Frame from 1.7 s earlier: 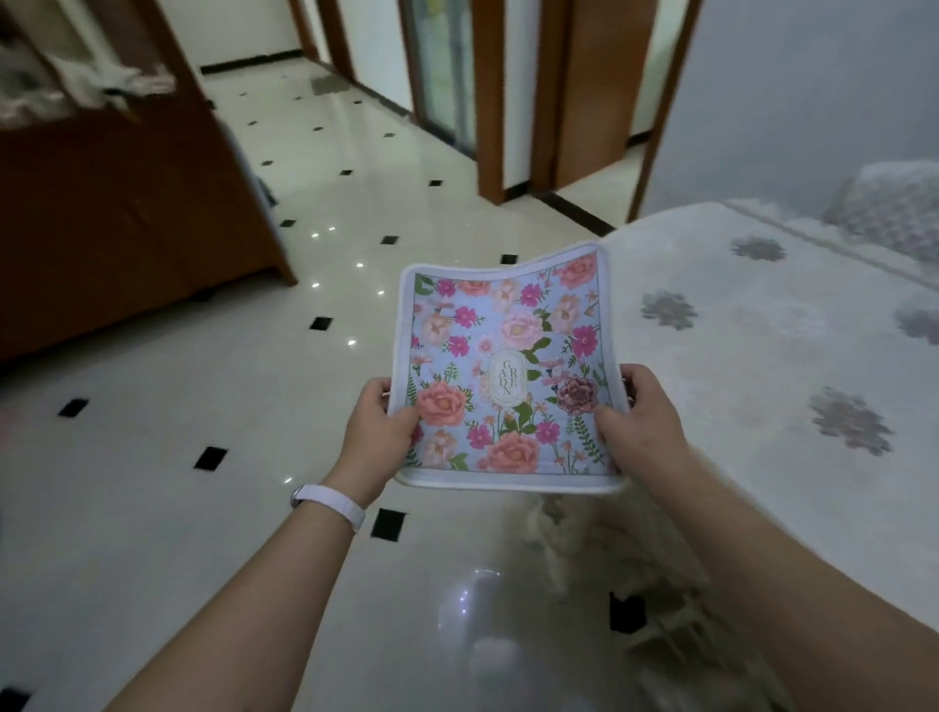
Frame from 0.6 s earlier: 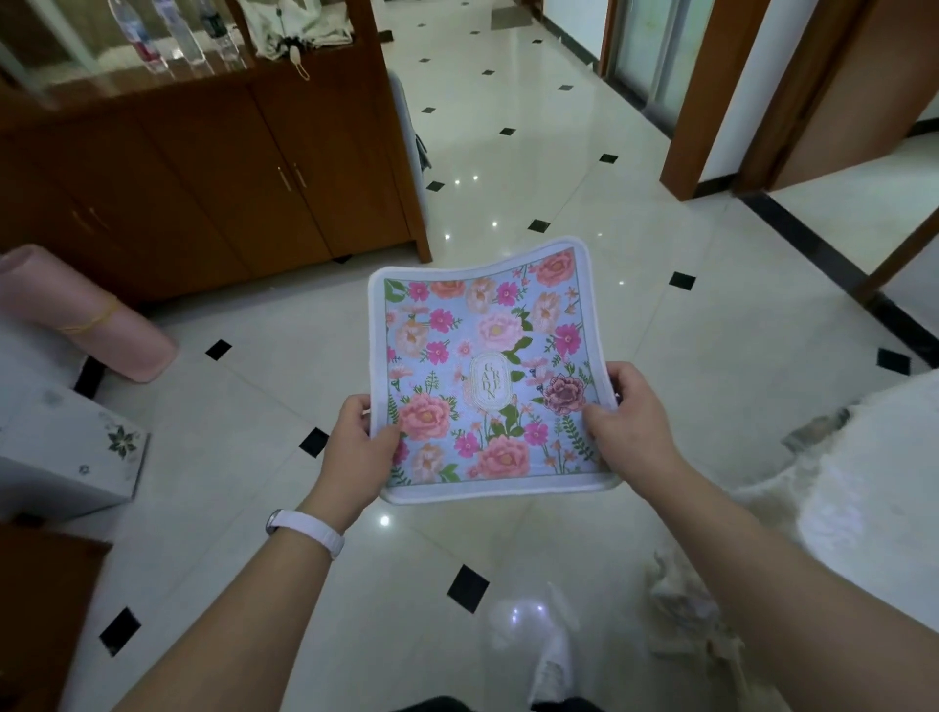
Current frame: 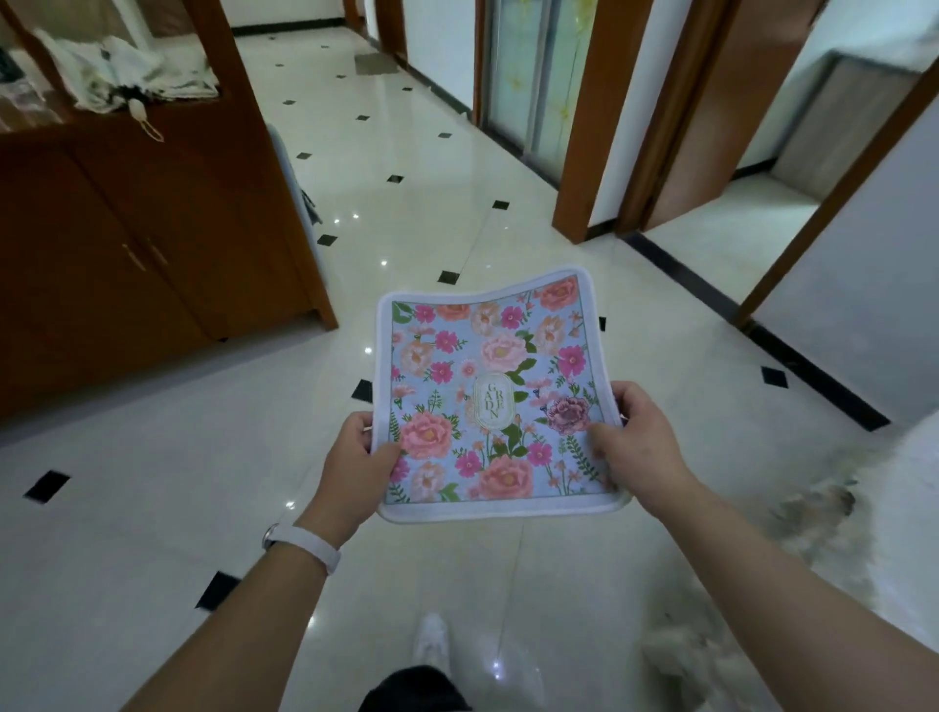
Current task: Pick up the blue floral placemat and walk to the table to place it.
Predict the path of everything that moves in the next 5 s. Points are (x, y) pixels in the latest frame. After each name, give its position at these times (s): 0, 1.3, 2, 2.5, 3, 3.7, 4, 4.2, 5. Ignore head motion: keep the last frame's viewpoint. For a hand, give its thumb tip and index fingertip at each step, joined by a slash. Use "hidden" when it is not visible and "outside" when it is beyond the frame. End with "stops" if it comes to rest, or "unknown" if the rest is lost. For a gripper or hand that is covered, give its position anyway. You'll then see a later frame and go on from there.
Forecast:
blue floral placemat: (496, 401) (650, 227) (792, 185) (905, 182) outside outside outside outside outside
left hand: (396, 442)/(392, 428) (578, 222)/(582, 214) (728, 175)/(733, 169) (839, 169)/(846, 164) outside outside outside outside outside
right hand: (597, 426)/(591, 400) (706, 261)/(712, 252) (836, 211)/(847, 208) outside outside outside outside outside outside

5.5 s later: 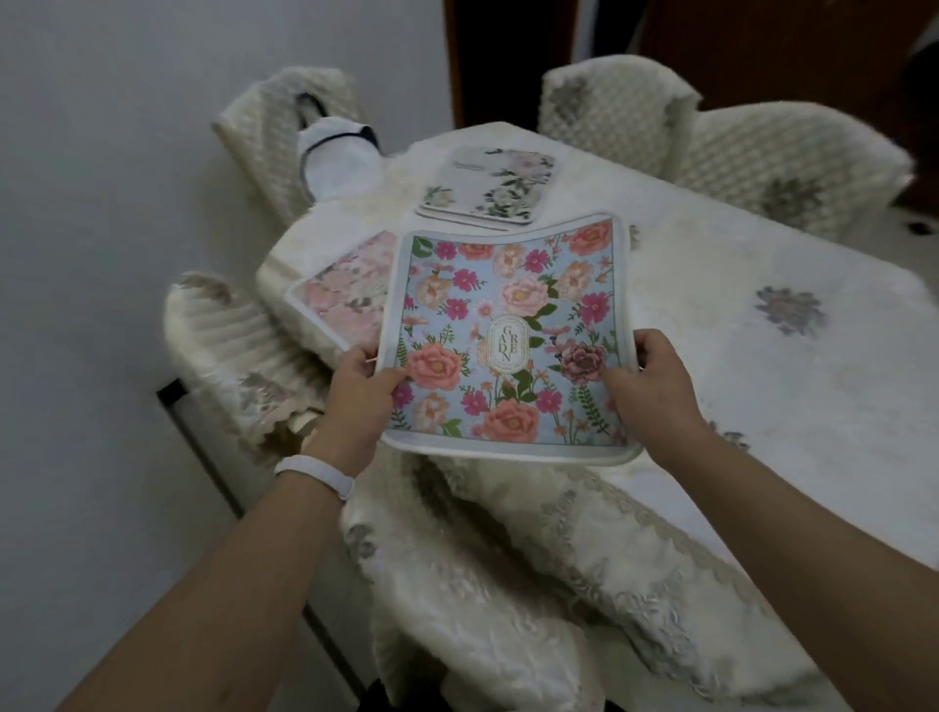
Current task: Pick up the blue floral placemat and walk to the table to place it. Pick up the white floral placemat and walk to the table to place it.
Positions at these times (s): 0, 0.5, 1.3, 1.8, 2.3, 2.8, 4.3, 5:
blue floral placemat: (506, 342) (527, 343) (553, 415) (556, 425) (557, 425) (560, 425) (570, 409) (570, 409)
left hand: (399, 370)/(394, 356) (417, 315)/(415, 302) (466, 381)/(471, 368) (469, 389)/(476, 379) (446, 442)/(465, 397) (450, 445)/(466, 404) (482, 411)/(500, 378) outside
right hand: (608, 358)/(615, 343) (579, 372)/(592, 365) (602, 455)/(609, 450) (605, 481)/(617, 473) (568, 511)/(608, 497) (542, 526)/(597, 499) (625, 511)/(652, 496) outside

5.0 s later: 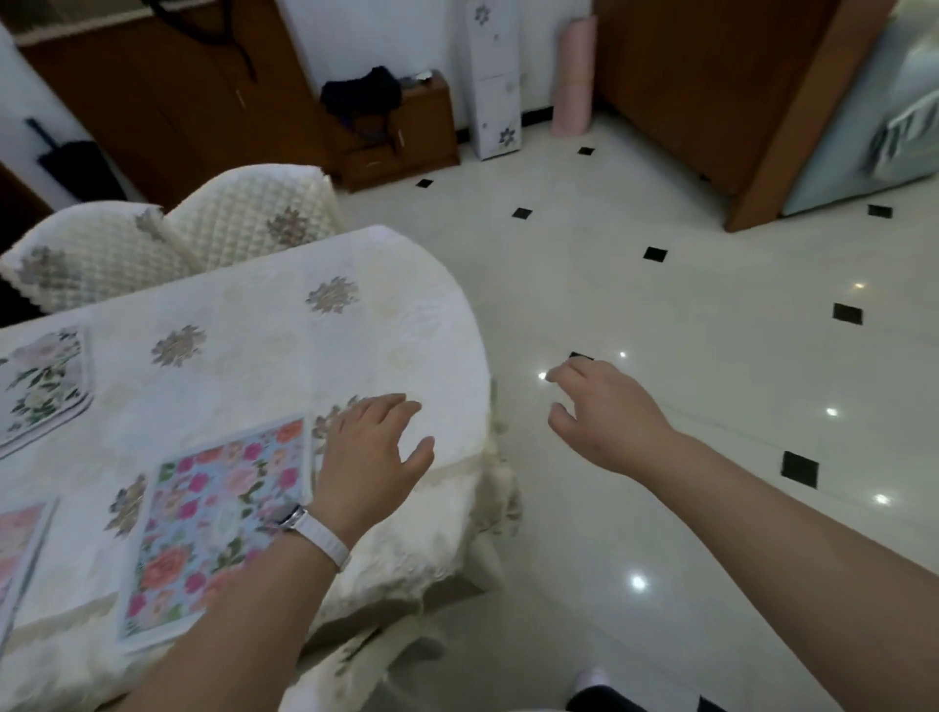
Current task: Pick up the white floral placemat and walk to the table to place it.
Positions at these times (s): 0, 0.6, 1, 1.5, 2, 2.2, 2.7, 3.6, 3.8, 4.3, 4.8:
left hand: (426, 441)/(413, 415) (574, 326)/(560, 308) (597, 214)/(587, 206) (580, 131)/(568, 131) (563, 89)/(552, 94) (543, 81)/(533, 85) (425, 106)/(414, 113) (292, 93)/(280, 102) (274, 84)/(261, 91) (235, 92)/(222, 101) (153, 130)/(139, 140)
right hand: (555, 400)/(549, 372) (716, 319)/(710, 293) (698, 211)/(699, 208) (655, 125)/(652, 126) (612, 87)/(604, 81) (589, 78)/(579, 72) (477, 89)/(467, 87) (323, 75)/(315, 80) (299, 67)/(290, 70) (254, 82)/(244, 86) (167, 109)/(156, 114)

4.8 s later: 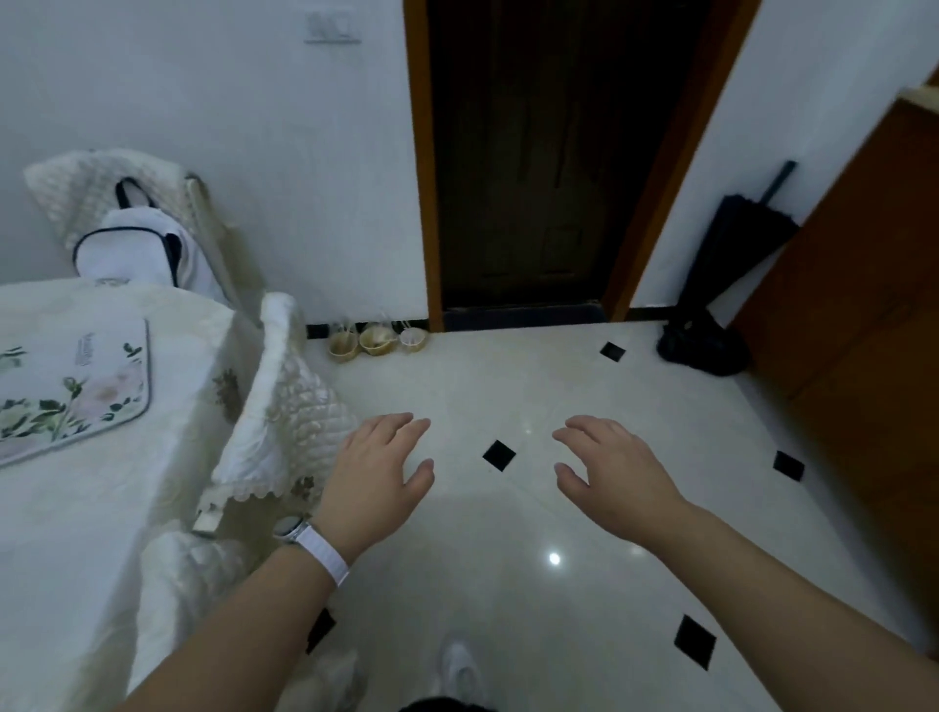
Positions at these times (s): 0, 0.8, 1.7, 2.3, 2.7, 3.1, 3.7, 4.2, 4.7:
left hand: (425, 463)/(419, 429) (221, 394)/(201, 390) (215, 324)/(186, 337) (121, 359)/(101, 371) (106, 403)/(84, 419) (90, 409)/(68, 432) (64, 414)/(43, 436) (73, 410)/(47, 429) (89, 393)/(70, 401)
right hand: (560, 462)/(556, 431) (332, 329)/(319, 319) (301, 250)/(286, 248) (201, 260)/(186, 259) (158, 294)/(140, 298) (132, 312)/(117, 315) (93, 323)/(81, 329) (85, 318)/(73, 323) (72, 312)/(54, 316)

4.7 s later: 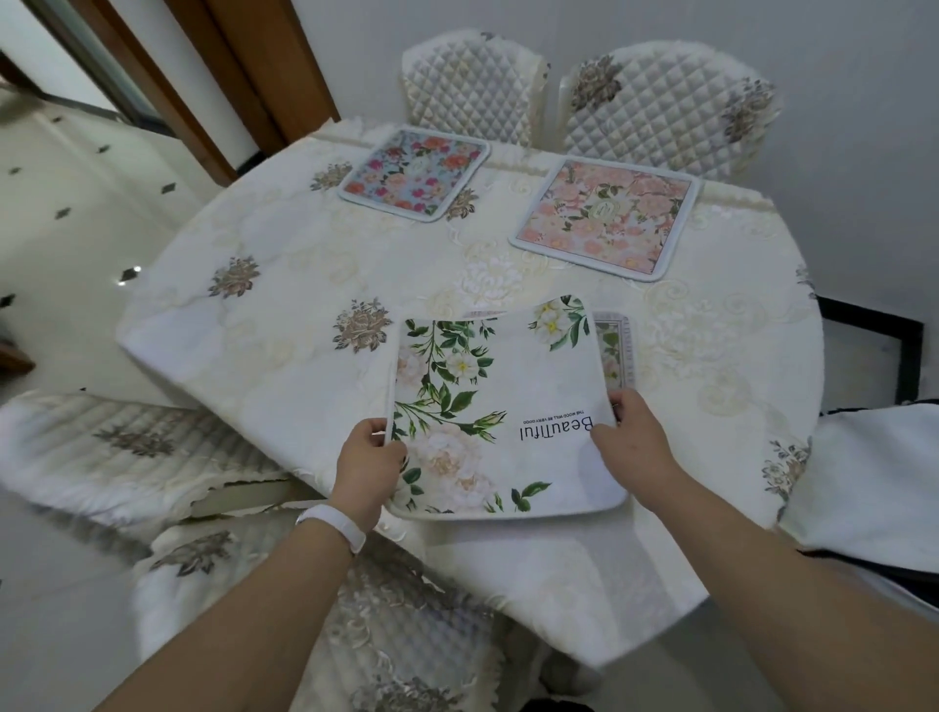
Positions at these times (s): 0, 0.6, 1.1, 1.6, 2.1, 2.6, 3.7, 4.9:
white floral "Beautiful" placemat: (503, 411) (283, 462) outside outside outside outside (38, 320) (220, 329)
left hand: (397, 449)/(397, 430) (115, 561)/(113, 535) outside outside outside outside outside (149, 292)/(151, 283)
right hand: (596, 425)/(596, 405) (368, 468)/(366, 446) outside outside outside outside outside (198, 366)/(206, 363)

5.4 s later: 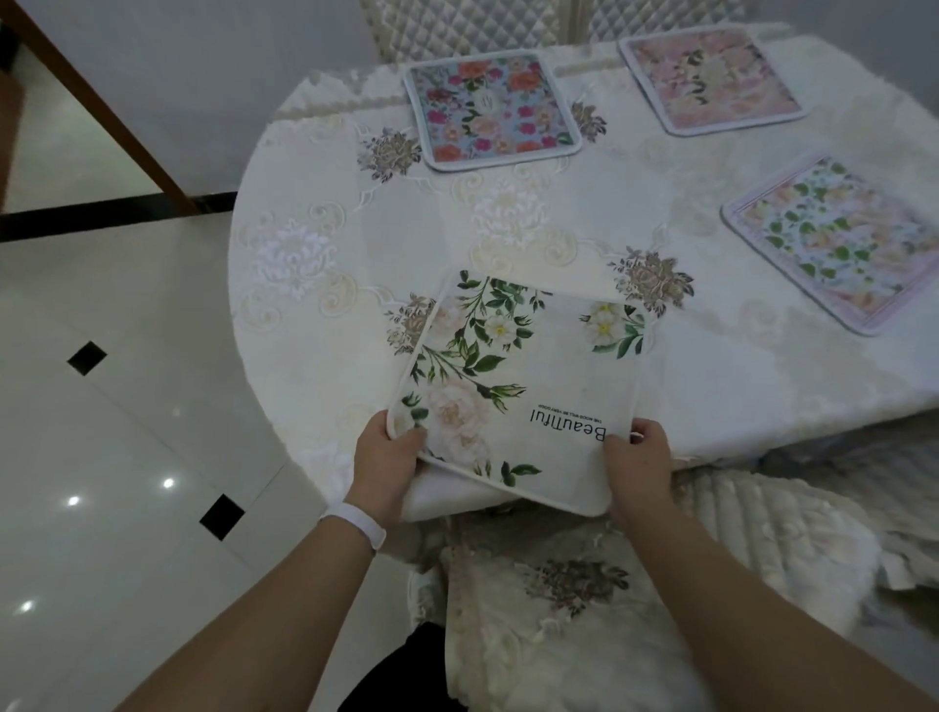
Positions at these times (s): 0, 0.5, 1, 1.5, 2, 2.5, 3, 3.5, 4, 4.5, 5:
white floral "Beautiful" placemat: (525, 389) (472, 367) (467, 367) (475, 346) (546, 346) (556, 365) (552, 367) (558, 365) (589, 379) stops
left hand: (426, 429)/(421, 420) (420, 457)/(393, 429) (394, 454)/(373, 413) (373, 395)/(379, 351) (465, 414)/(458, 376) (502, 449)/(489, 397) (476, 442)/(448, 389) (490, 467)/(463, 415) (536, 492)/(491, 429) (532, 495)/(494, 441) (527, 497)/(495, 448)
right hand: (612, 438)/(617, 426) (492, 460)/(506, 447) (555, 409)/(569, 400) (562, 373)/(564, 366) (621, 405)/(625, 396) (544, 457)/(557, 443) (630, 417)/(652, 409) (651, 393)/(655, 358) (693, 418)/(686, 386) (676, 469)/(676, 393) (671, 464)/(673, 392)

